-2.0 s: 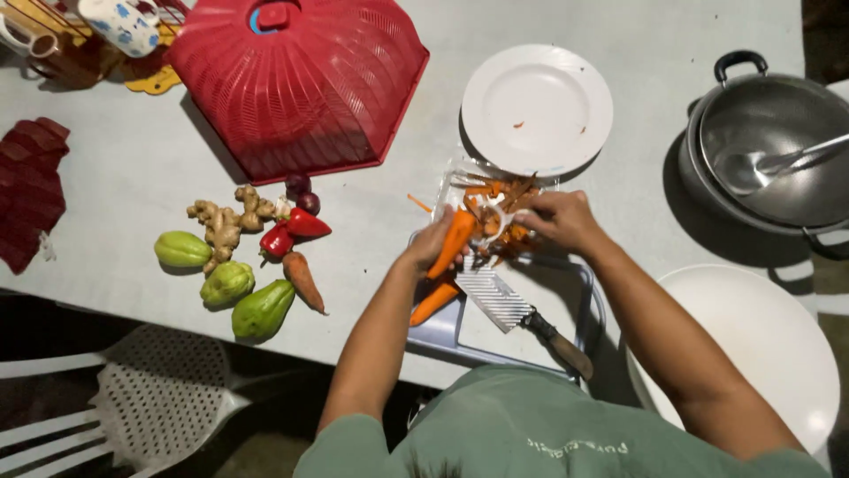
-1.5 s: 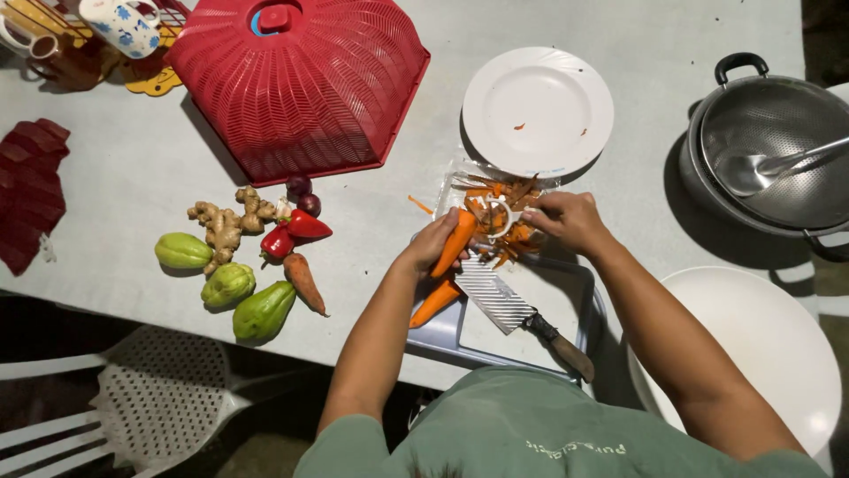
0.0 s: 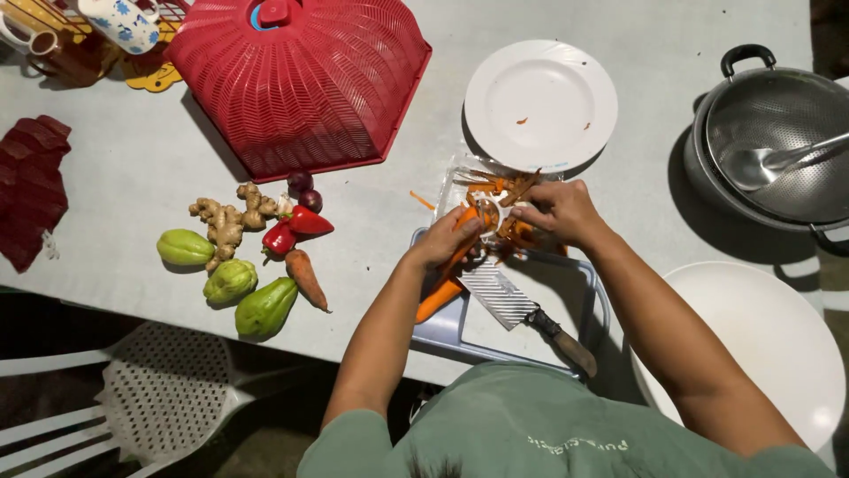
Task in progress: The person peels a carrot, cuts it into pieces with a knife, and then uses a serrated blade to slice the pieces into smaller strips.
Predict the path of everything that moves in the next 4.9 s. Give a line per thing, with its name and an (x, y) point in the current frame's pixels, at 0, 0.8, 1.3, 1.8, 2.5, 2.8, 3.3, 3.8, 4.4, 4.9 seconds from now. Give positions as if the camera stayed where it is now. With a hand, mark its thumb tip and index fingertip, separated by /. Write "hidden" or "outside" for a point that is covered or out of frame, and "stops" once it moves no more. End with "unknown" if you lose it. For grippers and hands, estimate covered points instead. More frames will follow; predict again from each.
white vegetable peeler: (515, 211) (517, 213) (512, 213) (515, 220) (526, 209) (516, 214) (517, 205) (515, 206) (519, 204) (524, 197)
left hand: (478, 219)/(484, 215) (473, 210)/(484, 219) (461, 207)/(480, 218) (454, 205)/(477, 231) (458, 203)/(475, 222) (465, 201)/(487, 215) (466, 194)/(486, 220) (462, 193)/(484, 221) (467, 203)/(472, 207) (460, 205)/(473, 214)
right hand: (514, 212)/(523, 202) (519, 214)/(526, 205) (513, 216)/(522, 208) (518, 221)/(521, 208) (530, 208)/(538, 207) (516, 217)/(525, 207) (521, 207)/(528, 202) (518, 208)/(523, 198) (520, 206)/(526, 196) (528, 194)/(532, 191)

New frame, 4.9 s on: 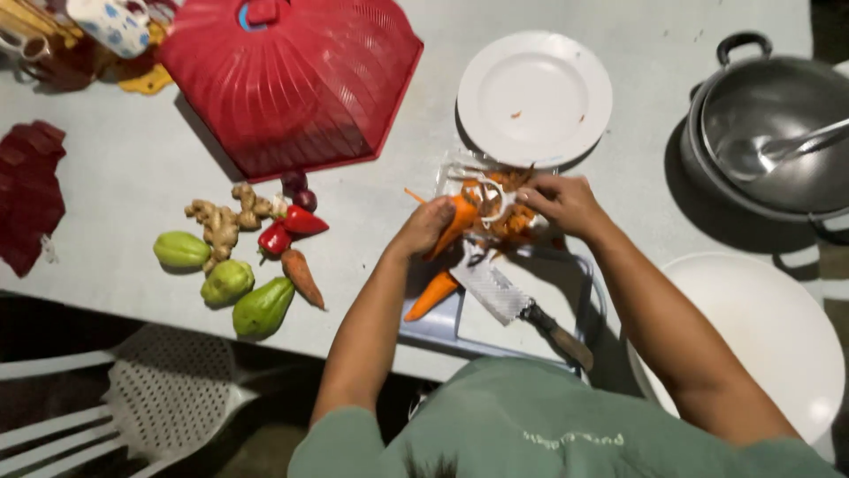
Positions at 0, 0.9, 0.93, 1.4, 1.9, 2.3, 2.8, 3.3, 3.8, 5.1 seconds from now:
thick peeled carrot: (452, 224) (453, 234) (454, 236) (443, 238) (457, 294) (487, 298) (491, 302) (492, 302) (480, 305) (478, 287)
white vegetable peeler: (516, 198) (506, 220) (506, 220) (504, 212) (517, 219) stops
wavy-bladed knife: (521, 307) (521, 307) (521, 307) (521, 307) (502, 294) (533, 299) (529, 301) (507, 287) (543, 298) (539, 353)
left hand: (452, 208)/(466, 216) (453, 212)/(473, 221) (452, 215)/(472, 224) (461, 231)/(463, 231) (469, 315)/(457, 279) (500, 317)/(481, 285) (501, 321)/(483, 294) (502, 323)/(486, 291) (485, 319)/(480, 283) (474, 299)/(458, 271)
right hand: (520, 195)/(524, 192) (509, 217)/(513, 212) (510, 215)/(514, 210) (511, 219)/(516, 198) (503, 310)/(515, 277) (547, 312)/(548, 305) (546, 317)/(545, 312) (522, 301)/(522, 299) (539, 303)/(548, 301) (554, 367)/(544, 329)

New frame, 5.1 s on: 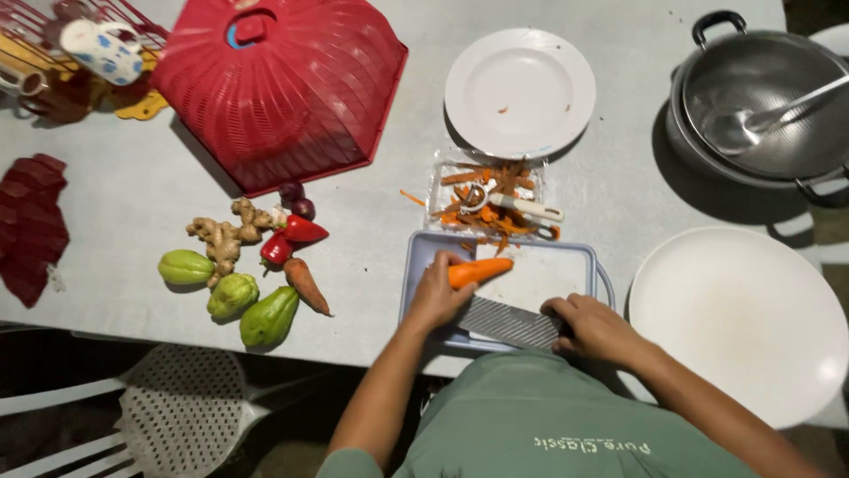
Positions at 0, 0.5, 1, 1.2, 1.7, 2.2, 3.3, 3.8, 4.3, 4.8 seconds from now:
thick peeled carrot: (478, 272) (488, 289) (489, 290) (492, 291) (485, 289) (477, 297) (433, 270) (430, 277) stops
wavy-bladed knife: (541, 332) (568, 285) (527, 302) (522, 293) (546, 279) (527, 304) (538, 290) (524, 296) (536, 270) (562, 270)
small carrot end slice: hidden hidden hidden hidden hidden (499, 281) (499, 281) (499, 281) (505, 268) (511, 256)
left hand: (474, 285)/(456, 259) (476, 309)/(477, 277) (488, 312)/(479, 297) (490, 312)/(485, 294) (479, 309)/(473, 278) (491, 316)/(477, 295) (440, 281)/(424, 258) (494, 307)/(491, 289) (515, 271)/(516, 259) (501, 261)/(503, 255)
right hand: (558, 346)/(545, 309) (589, 315)/(588, 306) (563, 340)/(540, 304) (552, 327)/(535, 295) (558, 298)/(555, 286) (561, 338)/(543, 308) (550, 314)/(552, 306) (536, 322)/(535, 313) (544, 291)/(546, 278) (564, 288)/(564, 276)

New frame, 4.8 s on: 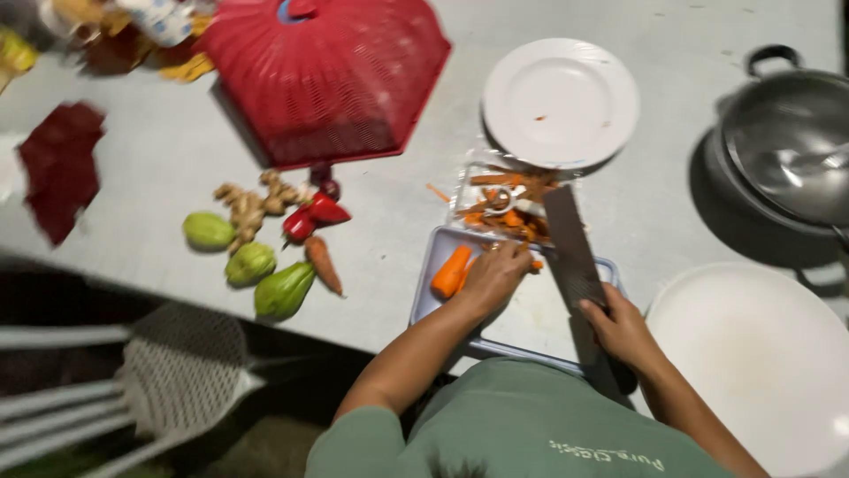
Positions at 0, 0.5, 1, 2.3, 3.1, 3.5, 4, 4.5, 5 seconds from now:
thick peeled carrot: (451, 271) (453, 267) (455, 261) (473, 272) stops
white vegetable peeler: (520, 206) (520, 206) (520, 206) (520, 206) (520, 206) (520, 206) (540, 201) (550, 195) (531, 233)
wavy-bladed knife: (584, 285) (576, 283) (557, 296) (523, 315) (552, 326) stops
small tapered carrot: (324, 264) (324, 264) (324, 264) (344, 247) (452, 237) (487, 215) (477, 202) (484, 205) (494, 184)
left hand: (524, 268)/(527, 262) (496, 209)/(501, 200) (479, 285)/(463, 277) (362, 241)/(333, 226) (460, 241)/(441, 213) (494, 224)/(485, 199) (477, 200)/(479, 186) (466, 177)/(487, 172) (469, 168)/(489, 162)
right hand: (584, 304)/(584, 292) (576, 305)/(578, 299) (558, 311)/(563, 315) (544, 320)/(539, 293) (533, 249)/(520, 233) (533, 242)/(526, 233) (529, 212)/(528, 186) (557, 219)/(555, 191) (533, 262)/(537, 227)

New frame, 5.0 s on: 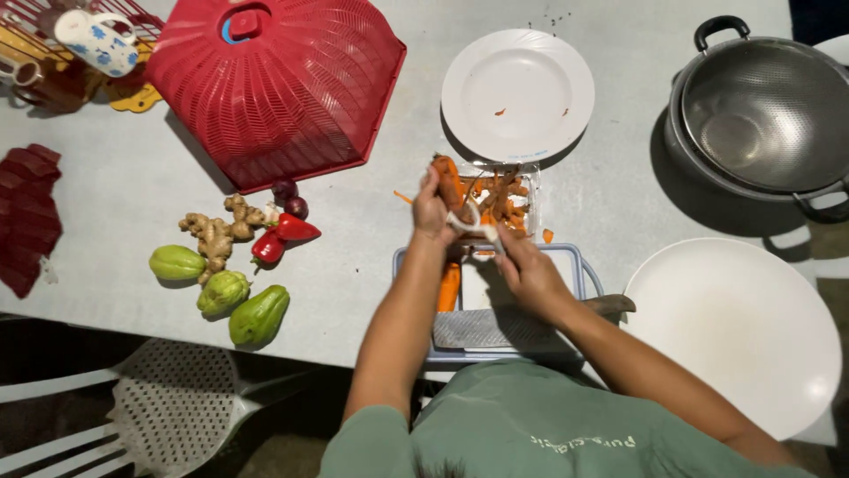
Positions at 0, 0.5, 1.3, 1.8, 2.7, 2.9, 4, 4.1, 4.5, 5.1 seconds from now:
white vegetable peeler: (491, 235) (501, 205) (499, 205) (511, 228) (501, 247) (494, 216) (484, 239) (491, 252) (500, 205) (496, 259)
small tapered carrot: (450, 190) (457, 202) (463, 212) (441, 200) (438, 184) (451, 188) (451, 205) (445, 202) (456, 213) (443, 200)
left hand: (427, 174)/(445, 166) (439, 179)/(457, 173) (444, 183)/(459, 173) (420, 177)/(440, 170) (410, 160)/(439, 156) (427, 164)/(452, 161) (429, 184)/(459, 182) (417, 176)/(447, 175) (432, 178)/(469, 181) (416, 176)/(444, 173)
right hand: (499, 262)/(501, 227) (509, 227)/(510, 197) (507, 228)/(510, 195) (520, 243)/(512, 227) (504, 262)/(504, 231) (500, 237)/(503, 207) (491, 264)/(494, 227) (501, 276)/(501, 243) (505, 224)/(509, 196) (500, 277)/(501, 247)

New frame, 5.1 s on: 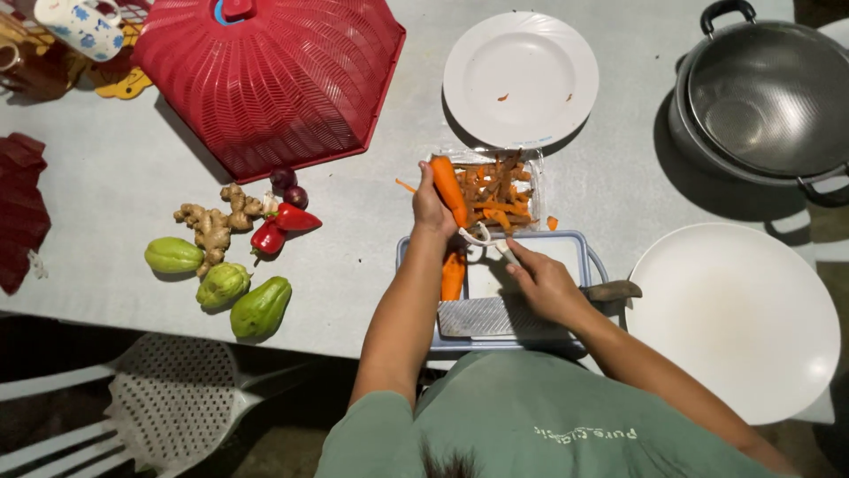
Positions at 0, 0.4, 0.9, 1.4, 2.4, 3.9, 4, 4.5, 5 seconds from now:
white vegetable peeler: (504, 248) (507, 200) (506, 250) (499, 210) (501, 256) (507, 237) (516, 227) (499, 208) (510, 251)
small tapered carrot: (450, 190) (470, 215) (454, 189) (469, 202) (444, 181) (444, 181) (445, 188) (473, 219) (446, 196)
left hand: (420, 166)/(448, 162) (450, 177)/(475, 175) (422, 158)/(449, 155) (446, 167)/(466, 162) (414, 152)/(439, 151) (409, 156)/(437, 153) (413, 160)/(443, 159) (444, 176)/(468, 173) (412, 170)/(444, 167)
right hand: (508, 267)/(509, 237) (510, 217)/(514, 186) (510, 269)/(511, 236) (501, 233)/(506, 198) (510, 278)/(509, 247) (518, 257)/(515, 232) (519, 244)/(519, 218) (503, 233)/(507, 198) (521, 267)/(520, 241)

